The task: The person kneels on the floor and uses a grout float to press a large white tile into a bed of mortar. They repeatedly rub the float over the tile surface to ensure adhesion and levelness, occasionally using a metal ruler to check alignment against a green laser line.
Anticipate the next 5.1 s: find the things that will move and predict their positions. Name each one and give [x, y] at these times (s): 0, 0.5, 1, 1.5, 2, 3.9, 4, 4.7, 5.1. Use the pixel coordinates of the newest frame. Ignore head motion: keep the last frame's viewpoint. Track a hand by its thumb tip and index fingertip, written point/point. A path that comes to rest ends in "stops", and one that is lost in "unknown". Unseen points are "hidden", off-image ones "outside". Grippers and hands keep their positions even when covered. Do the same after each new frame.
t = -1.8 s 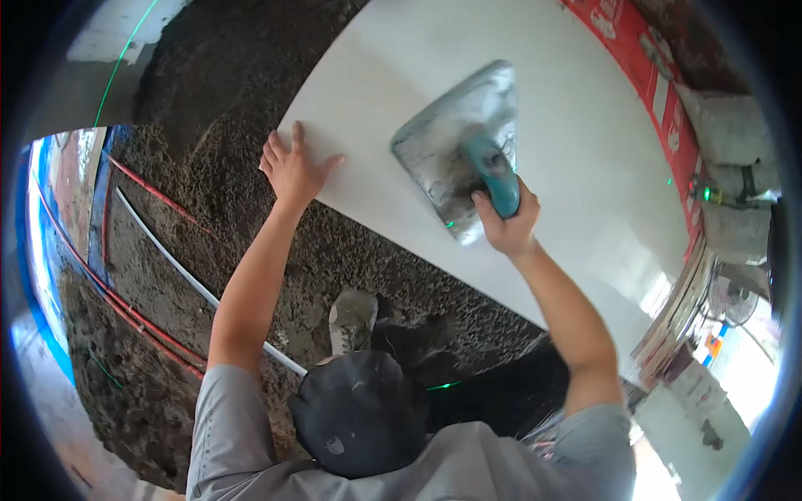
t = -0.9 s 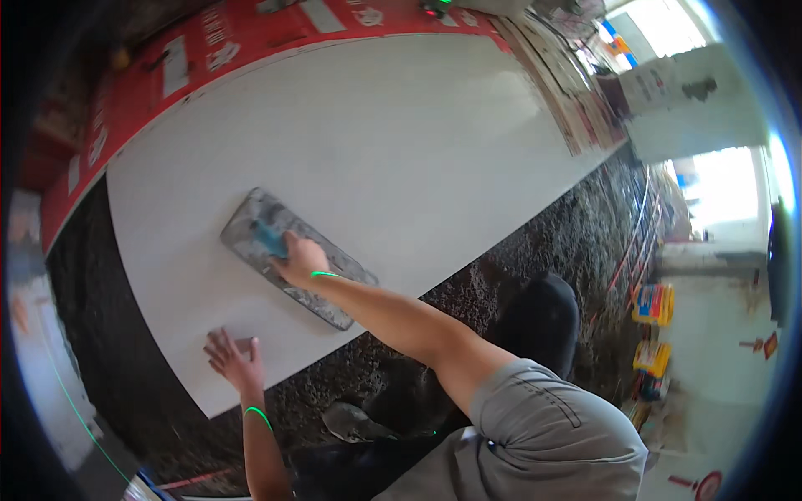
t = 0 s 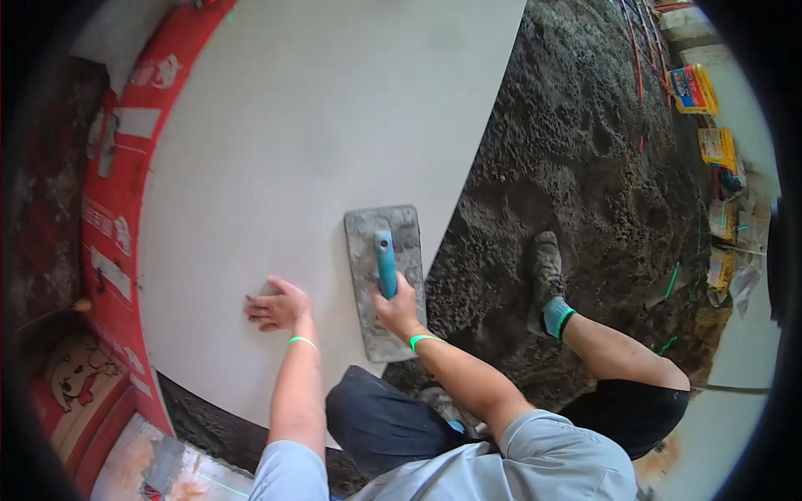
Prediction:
grout float with teal handle: [385, 278] [378, 215] [365, 198] [339, 196] [366, 178] [299, 375] [301, 371] [336, 386] [340, 387]
left hand: [270, 280]/[245, 300] [271, 279]/[246, 298] [274, 278]/[249, 297] [268, 283]/[244, 302] [262, 287]/[238, 307] [311, 412]/[308, 427] [312, 413]/[309, 427] [310, 418]/[308, 430] [314, 420]/[311, 433]
right hand: [368, 288]/[378, 279] [360, 213]/[370, 212] [356, 205]/[367, 202] [330, 230]/[341, 216] [351, 217]/[363, 207] [302, 383]/[293, 368] [300, 378]/[292, 364] [354, 392]/[344, 373] [355, 388]/[344, 373]

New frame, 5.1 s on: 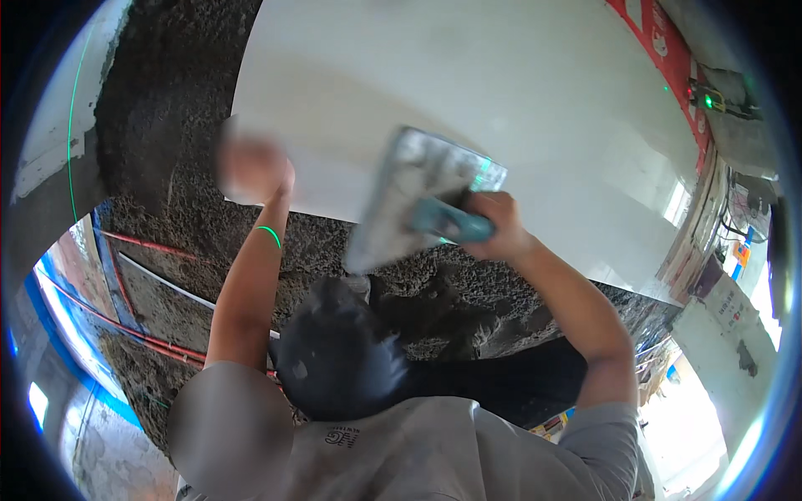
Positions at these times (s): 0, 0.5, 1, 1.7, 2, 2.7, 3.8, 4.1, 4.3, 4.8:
grout float with teal handle: [424, 200] [443, 179] [535, 107] [549, 39] [516, 86] [501, 90] [435, 19] outside outside outside
left hand: [267, 139]/[235, 137] [271, 134]/[240, 132] [353, 124]/[349, 89] [362, 36]/[341, 5] [365, 45]/[353, 10] outside outside outside stops
right hand: [445, 228]/[454, 209] [440, 197]/[455, 189] [537, 87]/[547, 100] [537, 38]/[537, 52] [515, 81]/[519, 93] [500, 94]/[504, 107] [438, 12]/[437, 30] outside outside/[399, 1] outside

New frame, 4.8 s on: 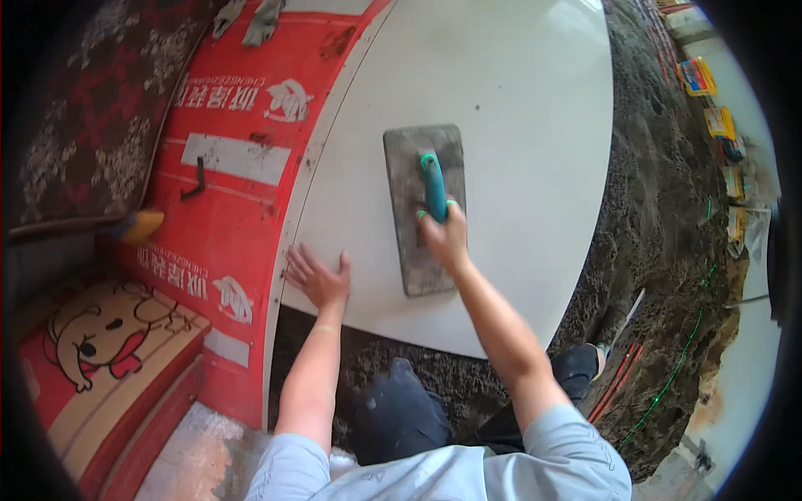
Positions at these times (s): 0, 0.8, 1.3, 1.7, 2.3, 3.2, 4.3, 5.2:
grout float with teal handle: [427, 207] [444, 203] [424, 204] [443, 209] [427, 269] [510, 272] [554, 277] [537, 275]
left hand: [343, 258]/[299, 247] [345, 255]/[301, 243] [328, 252]/[286, 242] [331, 252]/[289, 243] [327, 304]/[275, 294] [468, 227]/[421, 179] [447, 219]/[400, 168] [466, 229]/[417, 177]
right hand: [424, 219]/[437, 218] [437, 199]/[447, 200] [415, 228]/[427, 223] [436, 205]/[445, 204] [424, 290]/[432, 282] [507, 264]/[511, 268] [545, 293]/[550, 293] [536, 271]/[539, 276]

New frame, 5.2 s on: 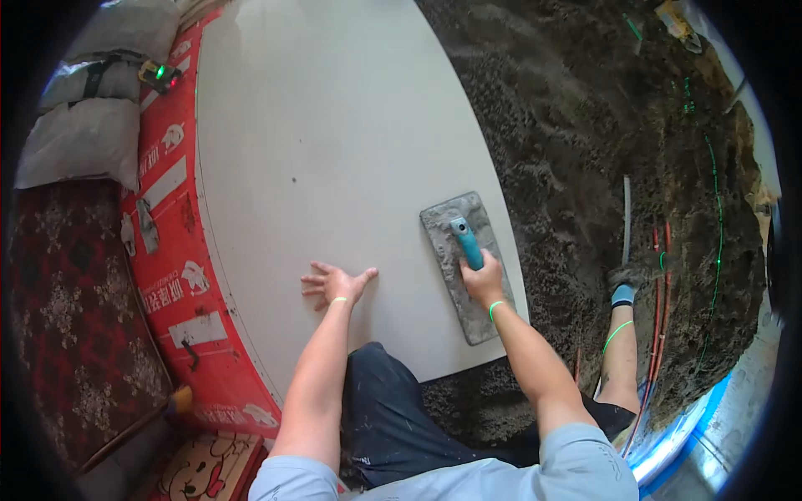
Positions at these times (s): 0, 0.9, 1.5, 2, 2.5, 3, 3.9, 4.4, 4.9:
grout float with teal handle: [467, 263] [464, 263] [386, 328] [357, 338] [368, 354] [373, 328] [386, 326] [403, 316] [461, 263]
left hand: [374, 271]/[308, 262] [376, 264]/[309, 259] [297, 358]/[266, 367] [306, 355]/[273, 368] [303, 354]/[270, 368] unknown
right hand: [463, 261]/[472, 261] [459, 257]/[469, 256] [393, 341]/[398, 331] [379, 359]/[388, 350] [385, 369]/[388, 361] [385, 345]/[388, 336] [384, 342]/[393, 331] [387, 330]/[394, 320] [449, 264]/[461, 261]

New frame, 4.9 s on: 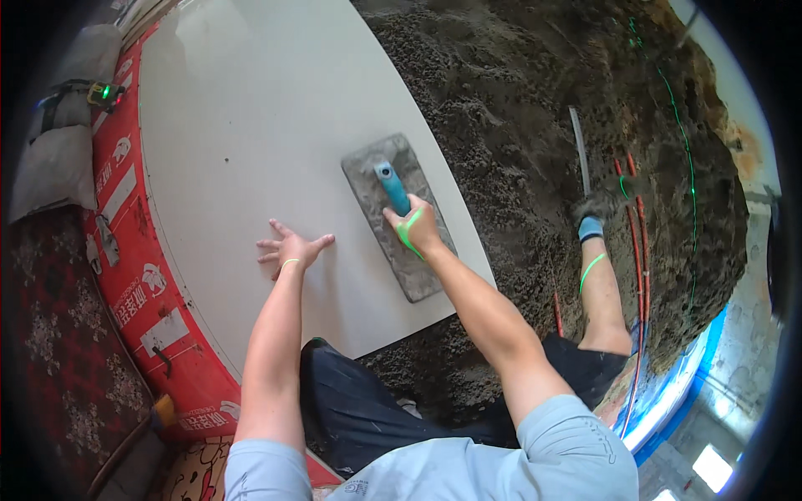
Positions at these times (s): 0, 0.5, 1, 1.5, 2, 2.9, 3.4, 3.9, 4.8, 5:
grout float with teal handle: [399, 213] [359, 169] [375, 181] [402, 217] [391, 179] stops
long metal ruler: [583, 160] [583, 160] [583, 160] [583, 160] [583, 160] [586, 224] [697, 241] hidden [656, 347] [585, 378]
left hand: [332, 240]/[269, 224] [325, 250]/[263, 231] [317, 252]/[255, 235] [312, 247]/[249, 230] [318, 234]/[258, 216] [310, 250]/[251, 227] [317, 248]/[254, 229] [265, 263]/[238, 261] [265, 269]/[237, 264] [270, 264]/[240, 257]
right hand: [386, 215]/[400, 212] [358, 191]/[370, 187] [380, 224]/[391, 217] [405, 241]/[413, 226] [556, 183]/[567, 161] [582, 229]/[591, 227] [690, 245]/[690, 245] unknown

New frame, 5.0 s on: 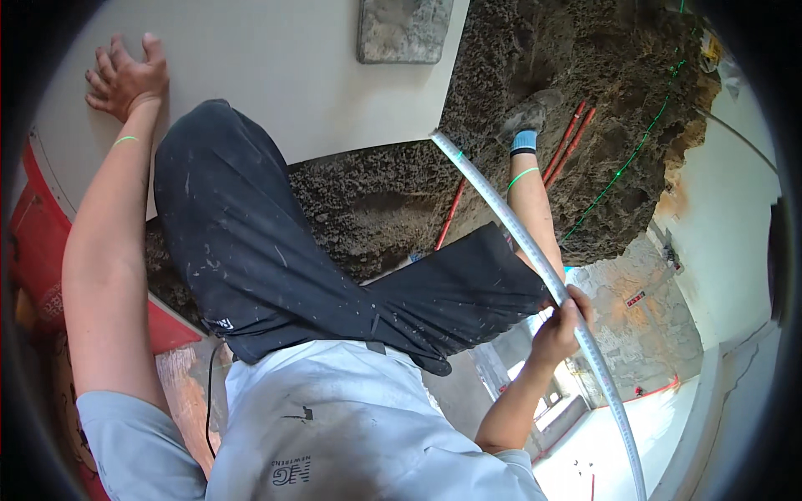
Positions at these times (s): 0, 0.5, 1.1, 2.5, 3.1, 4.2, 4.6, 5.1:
long metal ruler: [566, 303] [550, 288] [549, 284] [656, 276] hidden hidden hidden hidden
right hand: [569, 302]/[567, 287] [554, 278]/[551, 266] [555, 278]/[553, 266] [630, 259]/[629, 248] unknown

